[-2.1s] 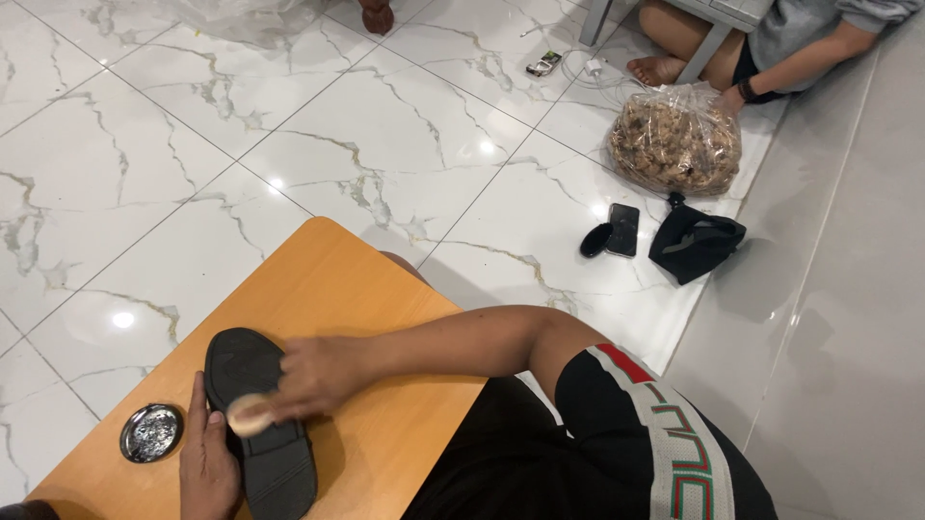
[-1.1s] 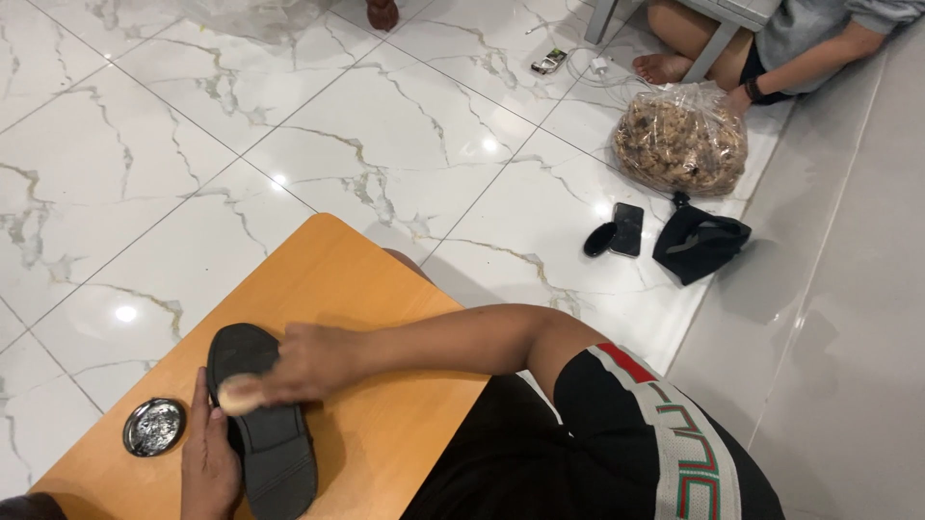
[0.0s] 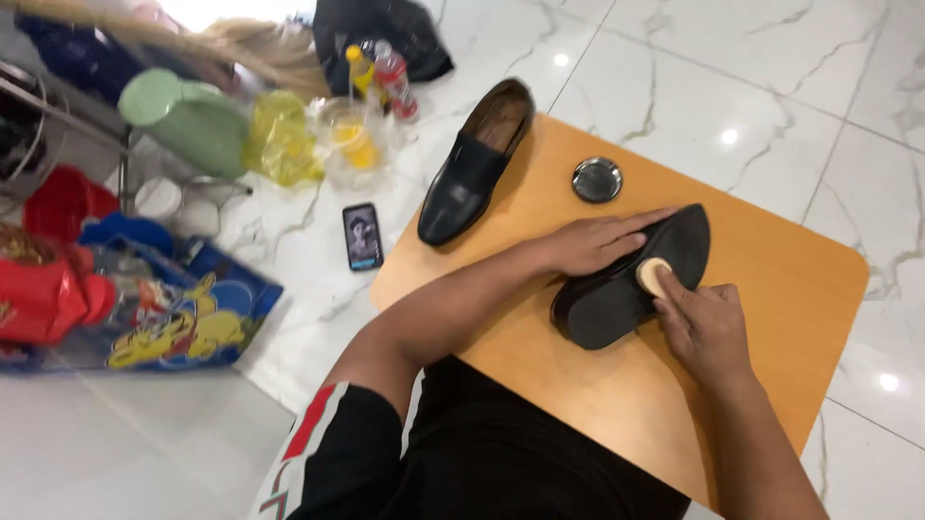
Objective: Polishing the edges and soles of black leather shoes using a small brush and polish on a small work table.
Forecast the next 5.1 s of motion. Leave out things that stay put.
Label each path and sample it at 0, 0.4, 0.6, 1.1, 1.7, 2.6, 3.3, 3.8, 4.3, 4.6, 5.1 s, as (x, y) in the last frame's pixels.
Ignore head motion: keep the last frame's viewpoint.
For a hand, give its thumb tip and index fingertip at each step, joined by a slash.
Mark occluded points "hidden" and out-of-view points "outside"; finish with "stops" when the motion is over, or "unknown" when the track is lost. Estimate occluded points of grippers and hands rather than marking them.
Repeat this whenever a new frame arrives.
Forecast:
black leather loafer: (632, 282) (637, 269) (634, 267) (630, 263) (620, 272) (624, 269) (620, 264) (631, 224) (633, 247) stops
small wooden polish brush: (655, 276) (668, 269) (693, 234) (698, 222) (682, 235) (731, 213) (726, 209) (740, 230) (773, 220) (785, 227) (763, 235)
left hand: (641, 234)/(678, 209) (649, 222)/(682, 195) (666, 234)/(690, 193) (665, 261)/(686, 192) (673, 276)/(696, 212) (671, 274)/(697, 214) (661, 260)/(683, 207) (652, 227)/(679, 161) (653, 254)/(684, 190) (650, 255)/(678, 194) (659, 248)/(680, 188)
right hand: (661, 304)/(660, 272) (683, 283)/(684, 252) (692, 257)/(698, 251) (699, 250)/(707, 221) (682, 260)/(689, 227) (730, 231)/(734, 206) (731, 230)/(733, 201) (752, 248)/(738, 219) (786, 241)/(764, 214) (799, 251)/(781, 216) (770, 257)/(765, 226)

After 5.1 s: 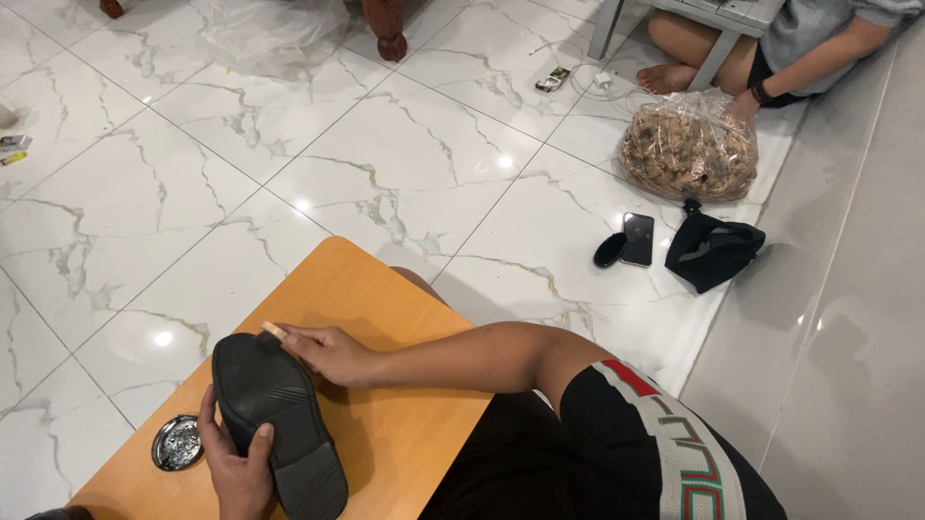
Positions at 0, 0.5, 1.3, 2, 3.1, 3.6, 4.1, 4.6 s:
black leather loafer: (277, 425) (278, 425) (267, 422) (294, 450) (302, 400) stops
small wooden polish brush: (273, 334) (276, 335) (267, 347) (273, 365) (267, 326) (266, 333) (272, 330) (263, 339)
left hand: (262, 421)/(212, 389) (263, 425)/(208, 394) (249, 424)/(190, 405) (261, 436)/(224, 430) outside outside outside outside
right hand: (288, 338)/(273, 325) (291, 342)/(279, 326) (282, 353)/(268, 335) (274, 389)/(267, 389) (277, 333)/(267, 313) (275, 337)/(263, 323) (281, 336)/(272, 319) (272, 344)/(263, 330)

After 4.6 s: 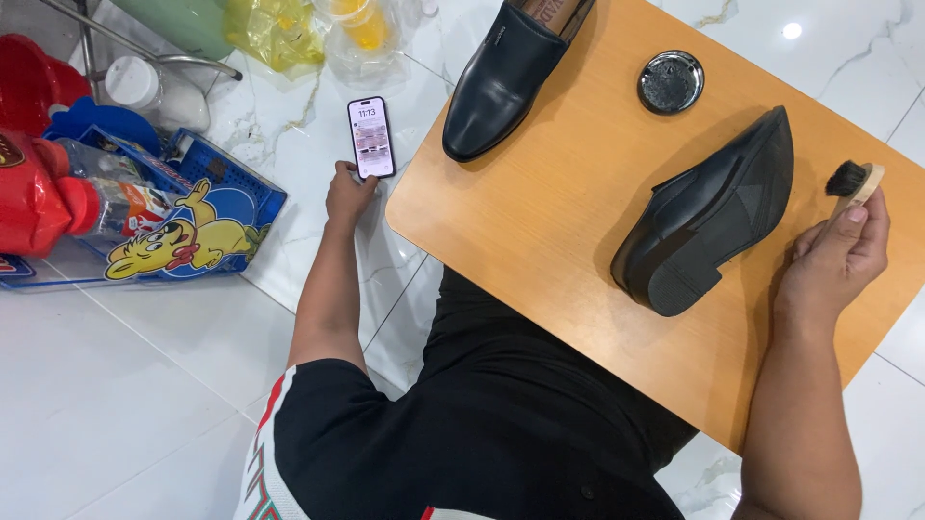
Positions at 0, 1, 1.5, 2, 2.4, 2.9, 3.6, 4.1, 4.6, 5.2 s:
black leather loafer: (708, 215) (708, 215) (708, 215) (696, 216) (685, 209) (686, 210) (688, 207) (687, 210) (693, 213) (696, 217)
small wooden polish brush: (858, 185) (862, 180) (861, 179) (755, 211) (785, 195) (797, 185) (713, 258) (766, 226) (761, 240) (656, 307)
left hand: (372, 178)/(354, 173) (351, 150)/(352, 169) (453, 54)/(464, 43) (780, 178)/(769, 127) (753, 160)/(762, 123) (751, 162)/(772, 122) (747, 156)/(772, 117) (749, 161)/(775, 122) (751, 163)/(779, 123) (750, 163)/(767, 120)
right hand: (864, 207)/(864, 175) (866, 205)/(869, 173) (858, 209)/(894, 182) (758, 242)/(771, 212) (785, 230)/(805, 196) (791, 217)/(811, 183) (712, 280)/(728, 254) (772, 256)/(780, 240) (768, 274)/(779, 246) (665, 326)/(668, 302)

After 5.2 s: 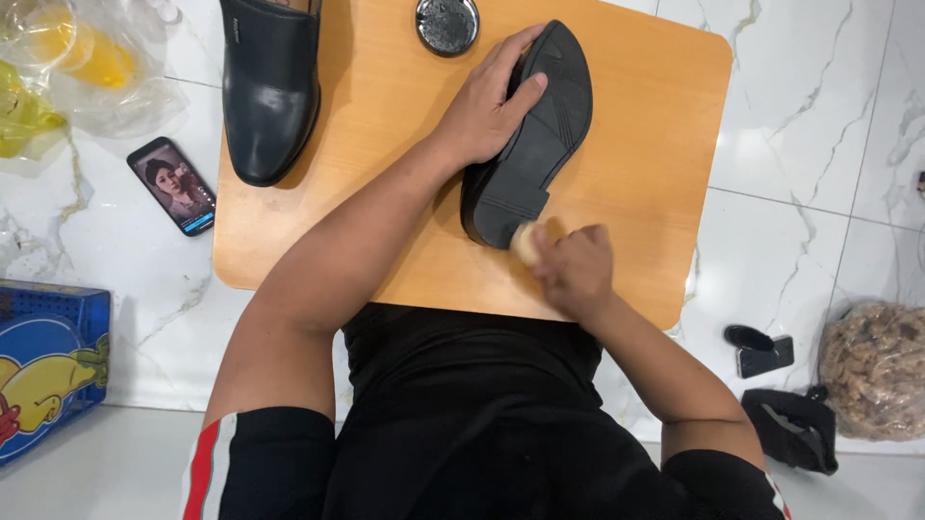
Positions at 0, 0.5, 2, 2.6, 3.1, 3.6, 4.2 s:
small wooden polish brush: (528, 241) (526, 256) (515, 170) (513, 172) (529, 187) (518, 202) (534, 191)
right hand: (542, 255)/(535, 232) (532, 254)/(553, 277) (533, 198)/(524, 158) (532, 202)/(522, 163) (541, 213)/(532, 172) (529, 228)/(525, 191) (547, 218)/(547, 201)

